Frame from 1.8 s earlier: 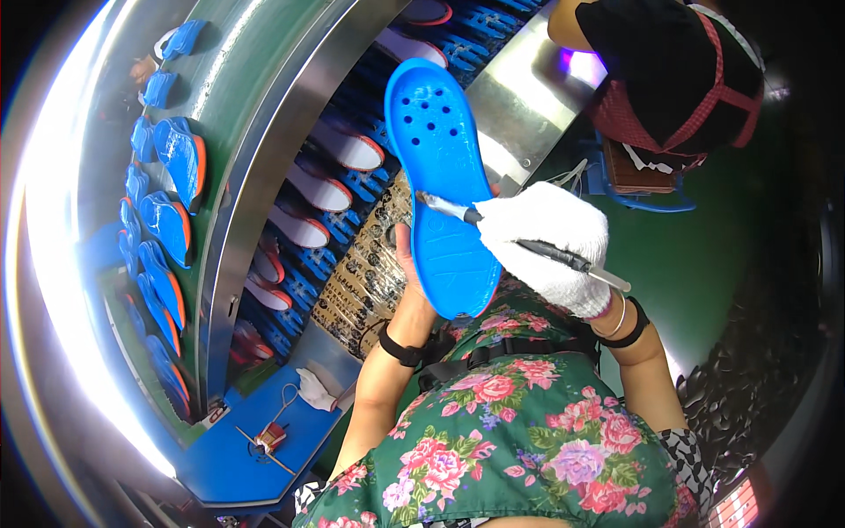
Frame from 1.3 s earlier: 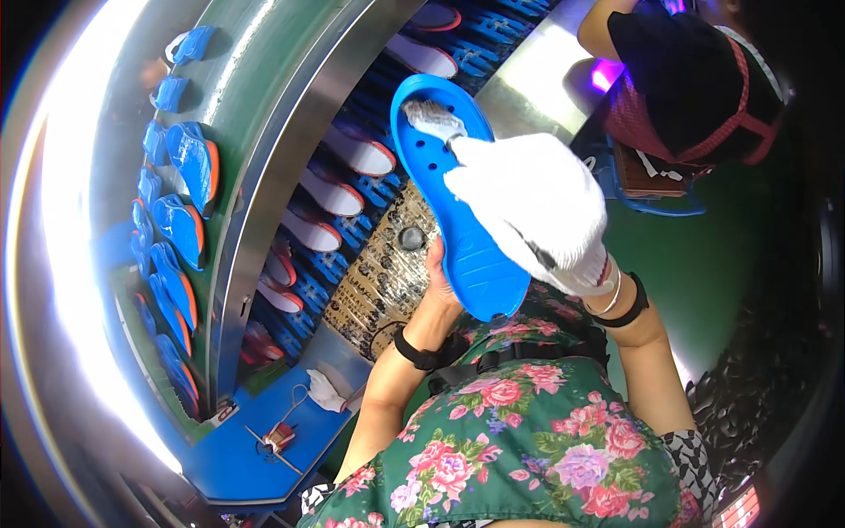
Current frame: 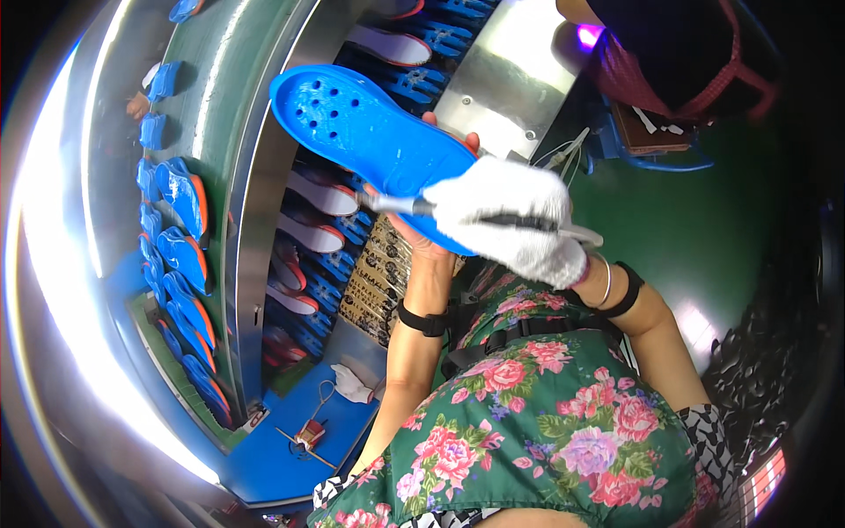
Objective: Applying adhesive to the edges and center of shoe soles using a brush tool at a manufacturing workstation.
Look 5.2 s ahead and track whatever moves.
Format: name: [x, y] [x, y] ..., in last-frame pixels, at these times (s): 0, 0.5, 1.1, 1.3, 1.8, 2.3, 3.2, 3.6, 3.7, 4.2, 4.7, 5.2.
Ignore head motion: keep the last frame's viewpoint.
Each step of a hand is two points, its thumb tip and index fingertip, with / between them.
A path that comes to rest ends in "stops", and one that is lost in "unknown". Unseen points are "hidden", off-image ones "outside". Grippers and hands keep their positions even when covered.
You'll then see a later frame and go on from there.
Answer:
adhesive brush with black handle: [422, 206] [443, 200] [455, 217] [446, 262] [446, 234] [453, 254] [438, 135] [497, 157] [477, 175] [469, 203] [465, 201] [457, 173]
blue shoe sole with orange rim: [385, 152] [376, 145] [376, 143] [377, 145] [403, 142] [430, 144] [426, 163] [231, 195] [196, 174] [177, 174] stops
left hand: [350, 191]/[420, 120] [346, 184]/[408, 112] [336, 191]/[422, 113] [330, 191]/[428, 120] [336, 172]/[440, 132] [354, 160]/[454, 133] [368, 187]/[444, 154] [199, 274]/[239, 152] [175, 238]/[208, 147] [200, 207]/[229, 145] outside outside
right hand: [459, 223]/[447, 206] [465, 243]/[449, 236] [477, 261]/[467, 244] [477, 268]/[469, 259] [477, 259]/[469, 251] [481, 285]/[465, 281] [478, 170]/[456, 158] [517, 168]/[513, 155] [499, 179]/[497, 166] [483, 205]/[477, 195] [479, 205]/[474, 195] [466, 182]/[460, 174]

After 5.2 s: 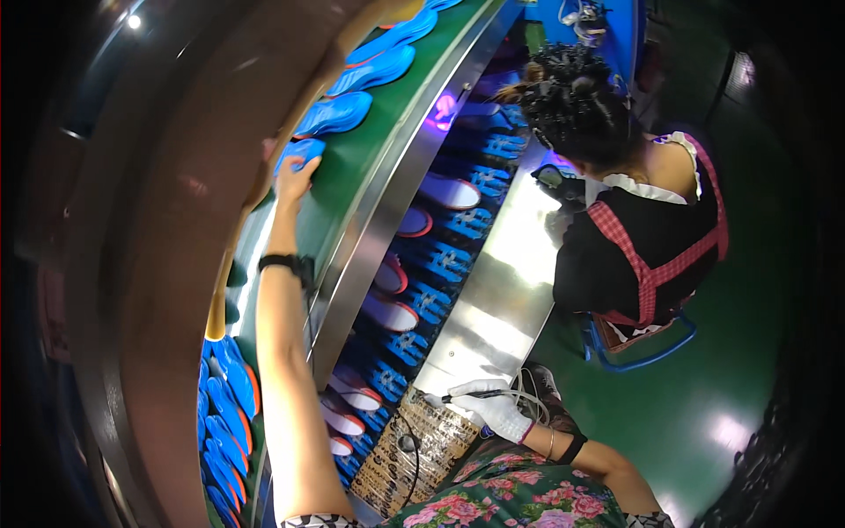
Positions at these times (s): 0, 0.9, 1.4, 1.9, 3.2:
adhesive brush with black handle: [449, 399] [419, 397] [367, 423] [354, 419] [374, 450]
blue shoe sole with orange rim: [301, 154] [339, 432] [397, 430] [395, 430] [386, 430]
left hand: [304, 163]/[290, 166] [351, 459]/[357, 427] [352, 441]/[382, 409] [358, 449]/[394, 408] [348, 448]/[391, 414]
right hand: [455, 405]/[451, 399] [434, 397]/[422, 390] [385, 432]/[378, 424] [378, 450]/[362, 439] [397, 469]/[385, 465]

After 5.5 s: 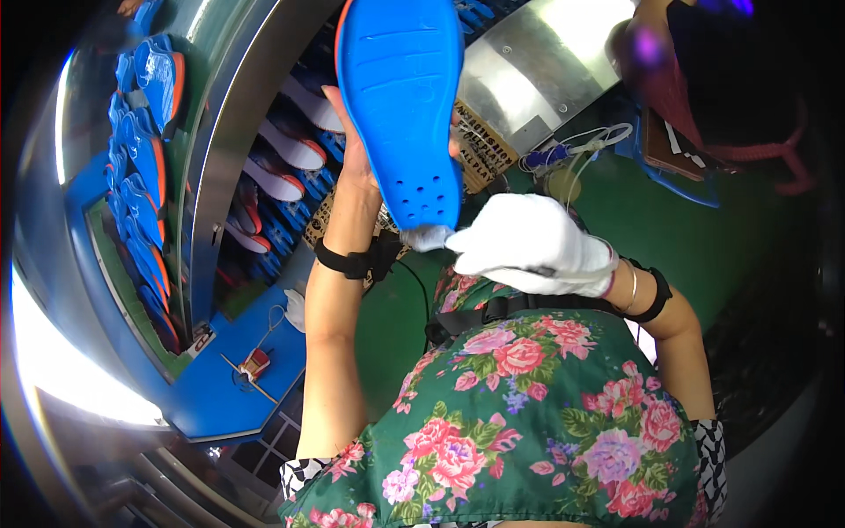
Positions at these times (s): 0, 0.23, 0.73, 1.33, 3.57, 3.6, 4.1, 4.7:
adhesive brush with black handle: [453, 239] [455, 223] [469, 241] [508, 137] [492, 113] [488, 125] [518, 130] [513, 187]
blue shoe sole with orange rim: [407, 106] [432, 116] [453, 127] [479, 136] [416, 48] [415, 49] [410, 55] [430, 41]
left hand: [308, 96]/[431, 78] [336, 80]/[455, 81] [386, 70]/[472, 94] [464, 139]/[487, 134] [376, 104]/[472, 51] [376, 101]/[484, 50] [361, 92]/[481, 33] [358, 83]/[485, 35]
right hand: [483, 265]/[468, 258] [483, 262]/[468, 250] [500, 248]/[494, 241] [534, 154]/[527, 143] [527, 169]/[523, 146] [521, 180]/[517, 158] [540, 191]/[537, 173] [538, 216]/[538, 196]

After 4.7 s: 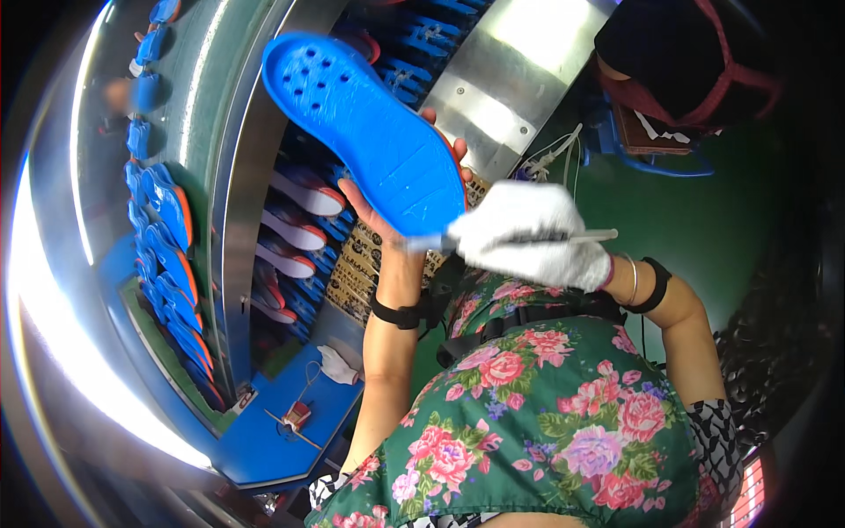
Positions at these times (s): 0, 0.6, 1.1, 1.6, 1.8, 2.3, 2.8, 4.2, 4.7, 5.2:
adhesive brush with black handle: [449, 242] [448, 252] [447, 270] [461, 137] [471, 35] [524, 158] [474, 163] [466, 155] [438, 164] [333, 246]
blue shoe sole with orange rim: [370, 135] [411, 123] [440, 127] [439, 131] [451, 138] [346, 134] [200, 102] [177, 126] stops
blue shoe sole with orange rim: hidden hidden hidden hidden hidden hidden hidden outside [303, 264] [388, 225]
left hand: [326, 185]/[414, 112] [344, 161]/[440, 116] [366, 146]/[455, 129] [376, 143]/[462, 128] [386, 154]/[477, 141] [283, 222]/[376, 119] [183, 145]/[209, 90] [170, 22]/[188, 4] [302, 272]/[306, 225] [317, 240]/[344, 190]
right hand: [477, 258]/[469, 243] [477, 278]/[463, 273] [482, 282]/[468, 278] [492, 147]/[483, 135] [497, 79]/[480, 64] [548, 168]/[546, 148] [496, 164]/[493, 159] [479, 157]/[470, 149] [459, 168]/[447, 154] [367, 258]/[345, 234]

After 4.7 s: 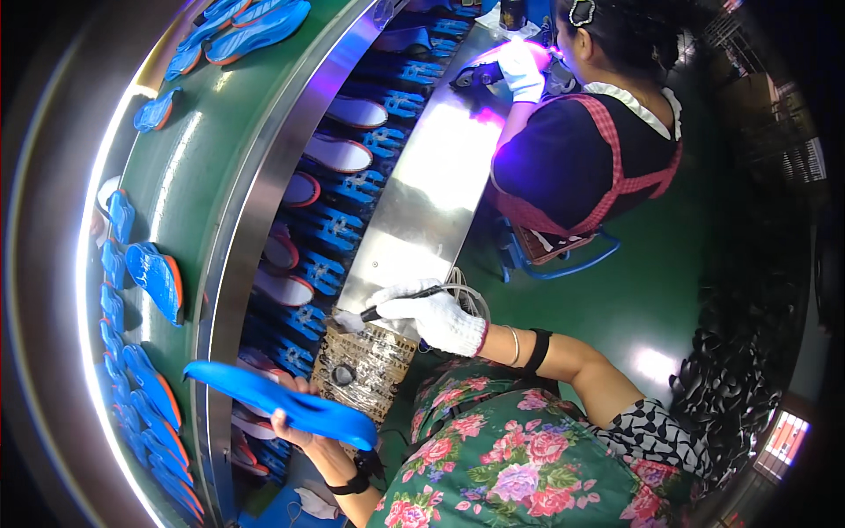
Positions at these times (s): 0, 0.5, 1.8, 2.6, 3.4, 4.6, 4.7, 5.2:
adhesive brush with black handle: [371, 314] [308, 379] [316, 386] [336, 387] [348, 401] [377, 402] [375, 385] [377, 390]
blue shoe sole with orange rim: [280, 404] [342, 369] [334, 363] [317, 357] [293, 357] [290, 340] [294, 341] [327, 324]
left hand: [281, 410]/[277, 373] [286, 387]/[302, 345] [293, 389]/[317, 336] [273, 385]/[320, 331] [264, 394]/[318, 339] [247, 374]/[298, 320] [244, 367]/[300, 310] [255, 323]/[342, 288]
right hand: [386, 314]/[376, 306] [334, 385]/[316, 370] [350, 407]/[331, 402] [365, 406]/[349, 406] [376, 411]/[365, 408] [395, 406]/[390, 399] [398, 400]/[389, 394] [405, 410]/[391, 407]

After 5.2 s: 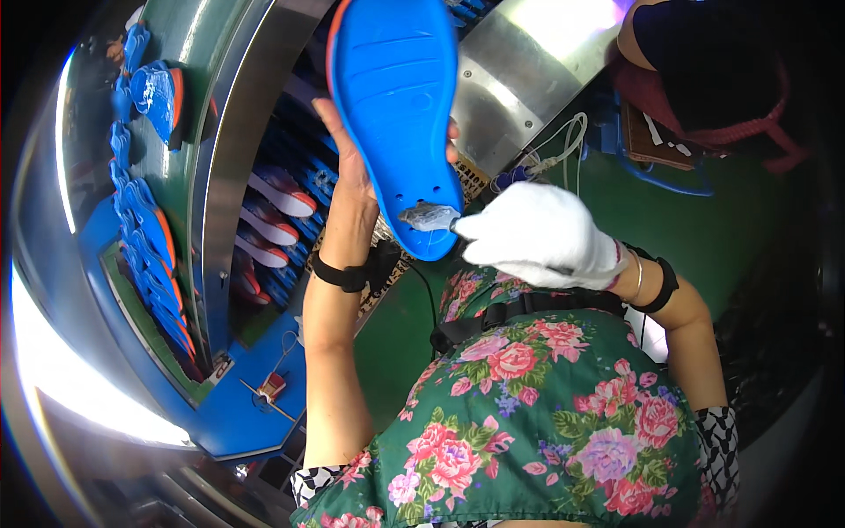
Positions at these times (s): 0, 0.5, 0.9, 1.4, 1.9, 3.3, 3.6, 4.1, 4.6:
adhesive brush with black handle: [457, 224] [460, 250] [477, 124] [466, 159] [466, 132] [448, 89] [425, 150] [471, 97] [465, 147]
blue shoe sole with orange rim: [401, 121] [454, 138] [446, 150] [442, 148] [425, 124] [374, 91] [359, 65] [353, 66] [369, 36]
left hand: [296, 109]/[434, 80] [384, 70]/[476, 103] [402, 111]/[470, 113] [392, 150]/[432, 132] [369, 162]/[455, 113] [350, 127]/[419, 68] [329, 127]/[448, 57] [321, 101]/[432, 29] [318, 78]/[437, 5]
right hand: [486, 264]/[471, 255] [496, 273]/[478, 270] [504, 142]/[493, 120] [492, 178]/[482, 161] [511, 173]/[499, 153] [487, 142]/[475, 120] [468, 185]/[458, 162] [499, 167]/[487, 141] [491, 198]/[486, 181]

